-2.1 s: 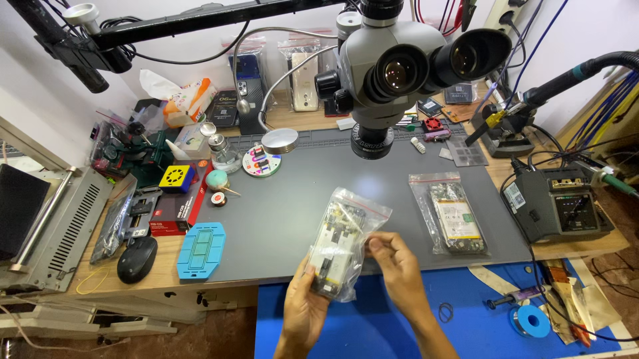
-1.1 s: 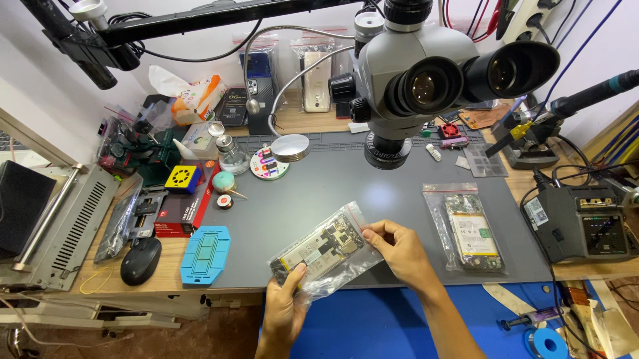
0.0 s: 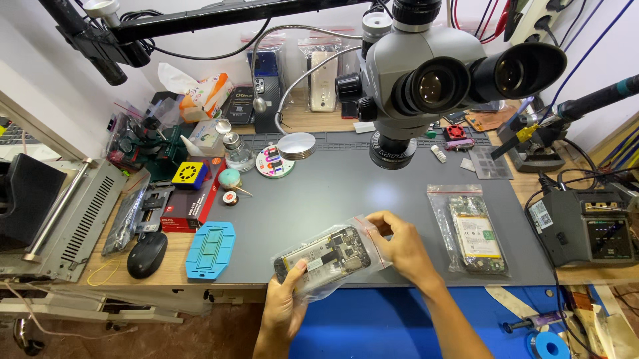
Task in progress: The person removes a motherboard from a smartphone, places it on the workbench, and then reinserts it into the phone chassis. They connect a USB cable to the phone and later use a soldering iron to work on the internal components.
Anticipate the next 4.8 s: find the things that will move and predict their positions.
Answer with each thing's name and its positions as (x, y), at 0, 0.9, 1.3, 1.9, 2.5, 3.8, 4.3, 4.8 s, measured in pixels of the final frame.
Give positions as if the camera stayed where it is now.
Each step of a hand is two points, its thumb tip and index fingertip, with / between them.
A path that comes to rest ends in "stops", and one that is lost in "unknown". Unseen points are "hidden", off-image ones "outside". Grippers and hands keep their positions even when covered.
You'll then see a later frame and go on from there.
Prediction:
clear plastic zip bag: (333, 259) (312, 247) (283, 228) (266, 224) stops
open smartphone chassis: (323, 258) (356, 232) (382, 213) (362, 251) (346, 229) (353, 233) stops
phone motherboard: (349, 249) (381, 225) (409, 212) (378, 227) (343, 200) (352, 204) stops
left hand: (303, 262)/(309, 250) (268, 242)/(292, 233) (233, 239)/(256, 230) (300, 246)/(288, 223) (349, 232)/(349, 217) (360, 243)/(358, 218) (367, 246)/(359, 218) (363, 247)/(358, 223)
right hand: (365, 230)/(365, 230) (393, 215)/(379, 219) (423, 204)/(409, 205) (383, 211)/(373, 224) (374, 221)/(370, 211) (364, 211)/(360, 212) (362, 210)/(360, 214) (367, 199)/(366, 216)

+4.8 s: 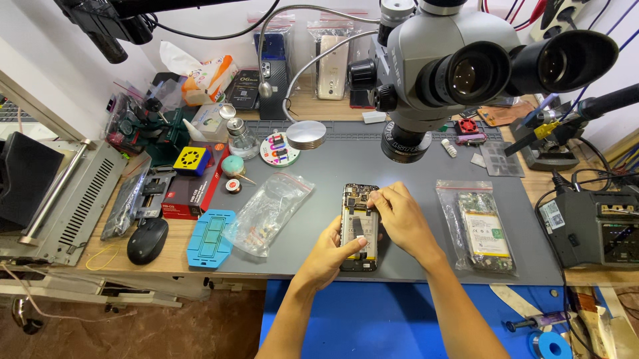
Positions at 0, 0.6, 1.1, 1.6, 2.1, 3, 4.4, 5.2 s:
open smartphone chassis: (359, 227) (359, 227) (359, 226) (361, 230) (362, 231) (338, 226) (316, 220) (316, 220)
phone motherboard: (359, 197) (359, 197) (361, 196) (364, 200) (368, 199) (397, 204) (372, 212) (365, 210)
left hand: (369, 240)/(365, 215) (370, 240)/(365, 213) (362, 228)/(364, 204) (359, 225)/(367, 209) (364, 231)/(368, 217) (333, 212)/(328, 201) (365, 217)/(359, 200) (358, 216)/(350, 199)
right hand: (375, 191)/(373, 208) (382, 188)/(372, 197) (382, 193)/(384, 184) (379, 189)/(376, 188) (387, 185)/(386, 189) (414, 205)/(411, 201) (387, 227)/(387, 222) (382, 225)/(379, 222)

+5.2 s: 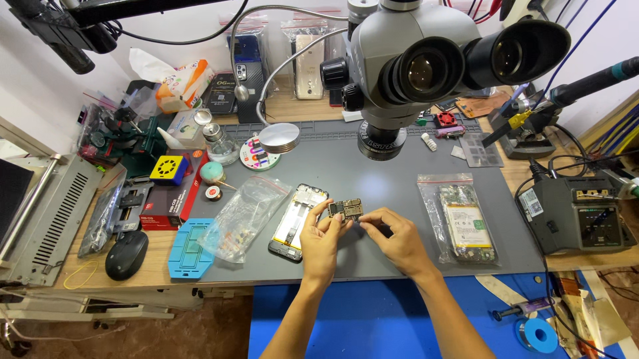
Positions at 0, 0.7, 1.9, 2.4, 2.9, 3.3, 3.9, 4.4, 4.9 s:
phone motherboard: (346, 209) (344, 209) (363, 213) (358, 219) (358, 219) (371, 206) stops
left hand: (339, 216)/(331, 199) (338, 218)/(328, 197) (345, 228)/(344, 202) (345, 221)/(351, 209) (347, 222)/(352, 209) (310, 241)/(282, 218) (316, 243)/(309, 224) (360, 218)/(365, 208) (357, 215)/(364, 205)
right hand: (363, 224)/(361, 221) (371, 211)/(375, 214) (380, 213)/(375, 207) (386, 209)/(384, 225) (371, 216)/(368, 223) (388, 206)/(383, 216) (388, 206)/(384, 216) (395, 205)/(383, 219) (391, 208)/(380, 221)

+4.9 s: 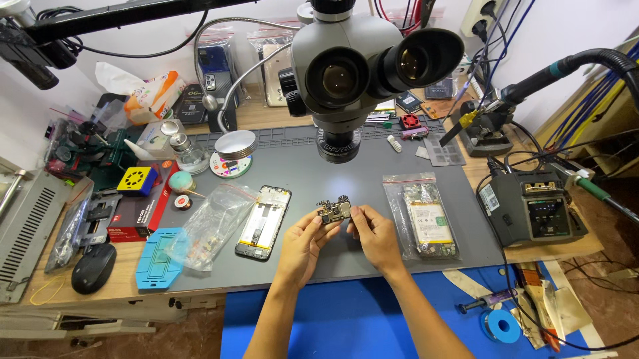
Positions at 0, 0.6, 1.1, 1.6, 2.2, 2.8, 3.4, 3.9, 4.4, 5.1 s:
open smartphone chassis: (264, 223) (264, 223) (268, 215) (290, 232) (305, 231) (308, 238) stops
phone motherboard: (334, 211) (337, 209) (331, 206) (306, 195) (307, 201) (305, 206) stops
left hand: (321, 216)/(329, 206) (275, 218)/(273, 206) (283, 230)/(248, 219) (288, 230)/(285, 219) (297, 232)/(295, 221) (290, 223)/(301, 207) (289, 220)/(306, 217) stops
right hand: (354, 209)/(345, 222) (354, 209)/(350, 207) (345, 209)/(346, 207) (325, 195)/(322, 198) (327, 195)/(324, 198) (323, 199)/(322, 201) (322, 200)/(325, 205) (320, 201)/(325, 205) (319, 203)/(320, 198) (316, 200)/(322, 195)

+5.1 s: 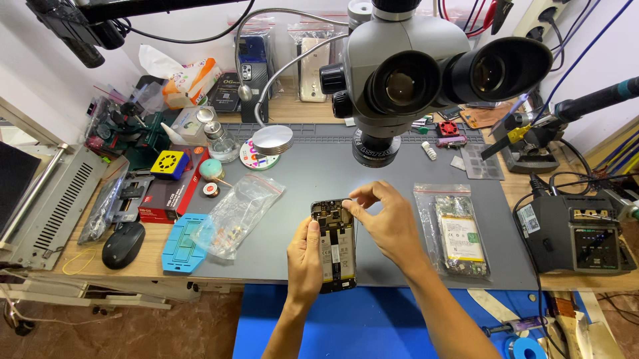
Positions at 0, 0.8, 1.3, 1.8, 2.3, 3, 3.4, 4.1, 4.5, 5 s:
open smartphone chassis: (335, 246) (335, 242) (334, 242) (332, 245) (332, 245) (335, 246) (334, 240) (333, 233) (341, 228) (341, 227)
phone motherboard: (332, 214) (331, 211) (331, 213) (327, 216) (326, 216) (328, 217) (323, 212) (310, 205) (322, 209) (325, 209)
left hand: (314, 223)/(333, 220) (317, 224)/(331, 219) (327, 227)/(327, 216) (323, 226)/(323, 220) (322, 228)/(324, 218) (326, 232)/(327, 221) (323, 227)/(320, 213) (339, 230)/(348, 205) (331, 214)/(357, 205) (333, 213)/(355, 208)
right hand: (345, 205)/(352, 200) (337, 222)/(340, 199) (334, 225)/(337, 201) (332, 227)/(333, 207) (340, 227)/(338, 208) (339, 227)/(338, 210) (347, 231)/(345, 210) (389, 235)/(376, 225) (407, 239)/(393, 233) (407, 235)/(394, 231)

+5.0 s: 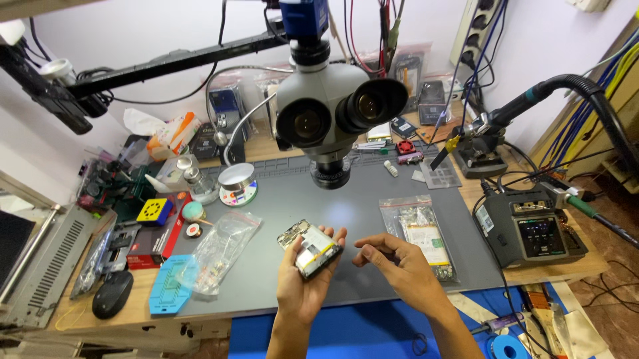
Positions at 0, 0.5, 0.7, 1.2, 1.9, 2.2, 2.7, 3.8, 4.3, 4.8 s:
open smartphone chassis: (310, 249) (263, 266) (250, 265) (249, 259) (241, 267) (245, 268) (248, 272) (273, 265) (289, 258) (287, 256)
phone motherboard: (294, 234) (234, 243) (216, 241) (216, 238) (206, 244) (211, 245) (215, 247) (251, 254) (273, 248) (268, 245)
white USB cable: hidden outside outside outside outside outside (435, 68) (375, 182) (384, 181) (382, 180)
left hand: (300, 238)/(322, 231) (258, 261)/(273, 232) (249, 262)/(260, 231) (251, 257)/(262, 230) (245, 264)/(253, 234) (251, 266)/(259, 234) (252, 270)/(261, 237) (278, 259)/(283, 238) (292, 257)/(303, 236) (292, 255)/(298, 233)
right hand: (365, 248)/(355, 246) (427, 50)/(442, 24) outside outside outside outside (444, 100)/(427, 105) (361, 301)/(353, 306) (328, 280)/(329, 272) (323, 279)/(324, 267)

